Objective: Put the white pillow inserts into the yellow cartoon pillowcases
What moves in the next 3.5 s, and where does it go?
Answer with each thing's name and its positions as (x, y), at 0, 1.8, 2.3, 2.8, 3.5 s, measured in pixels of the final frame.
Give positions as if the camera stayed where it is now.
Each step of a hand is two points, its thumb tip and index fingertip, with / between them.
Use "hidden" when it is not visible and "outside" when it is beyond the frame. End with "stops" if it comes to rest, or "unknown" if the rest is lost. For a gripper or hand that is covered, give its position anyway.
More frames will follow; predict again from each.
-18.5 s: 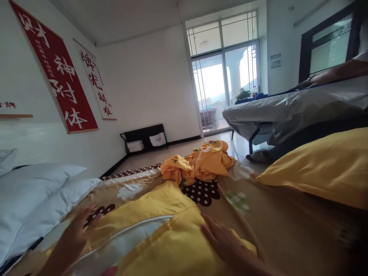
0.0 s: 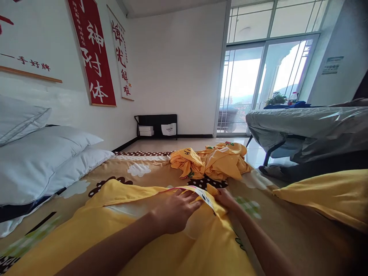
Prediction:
yellow cartoon pillowcase: (149, 234) hidden (159, 227) (164, 228) (164, 230)
white pillow insert: (135, 209) hidden (131, 209) (132, 210) (149, 202)

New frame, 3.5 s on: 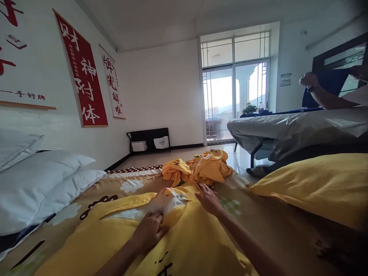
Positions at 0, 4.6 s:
yellow cartoon pillowcase: (155, 238) (130, 229)
white pillow insert: (141, 212) (161, 243)
left hand: (167, 226)/(164, 226) outside/(241, 274)
right hand: (197, 197)/(199, 188) outside

